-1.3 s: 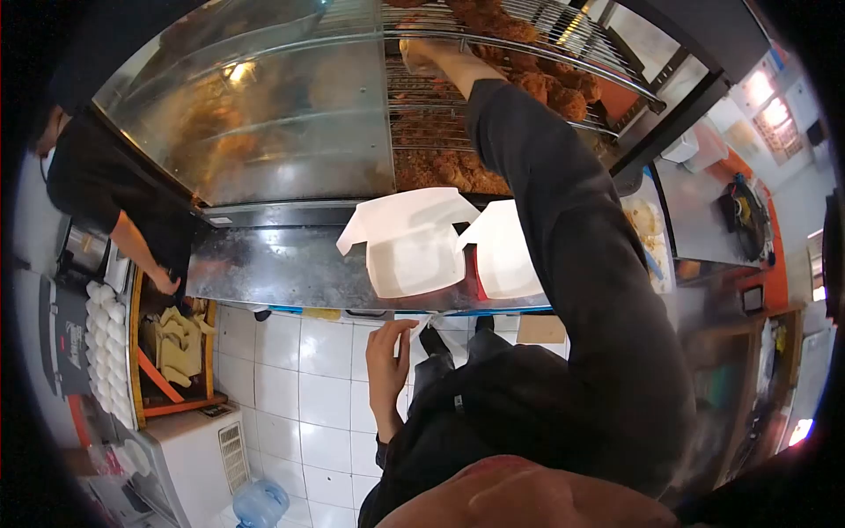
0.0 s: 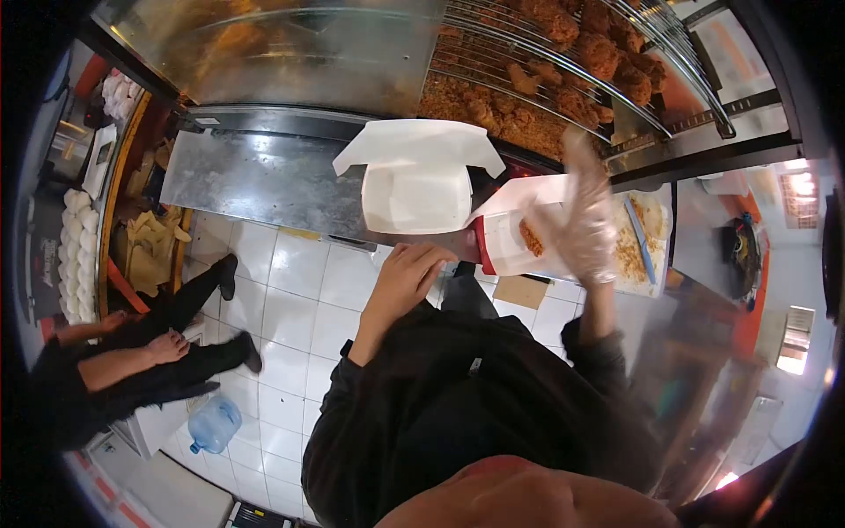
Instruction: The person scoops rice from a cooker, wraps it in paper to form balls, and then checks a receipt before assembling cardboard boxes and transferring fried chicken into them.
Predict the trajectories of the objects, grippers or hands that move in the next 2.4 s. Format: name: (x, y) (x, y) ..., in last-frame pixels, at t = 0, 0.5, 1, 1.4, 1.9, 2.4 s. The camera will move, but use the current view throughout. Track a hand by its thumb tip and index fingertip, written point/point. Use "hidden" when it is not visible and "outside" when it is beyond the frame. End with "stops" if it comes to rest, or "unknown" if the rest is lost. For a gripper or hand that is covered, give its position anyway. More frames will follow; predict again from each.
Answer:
fried chicken piece: hidden hidden hidden hidden (498, 22) (422, 193)
left hand: (441, 261)/(449, 256) (374, 275)/(380, 266) (359, 251)/(365, 242) (390, 256)/(397, 249) (400, 235)/(402, 225) (386, 233)/(392, 227)
right hand: (536, 196)/(571, 144) outside outside outside (494, 56)/(517, 3) (417, 201)/(426, 171)

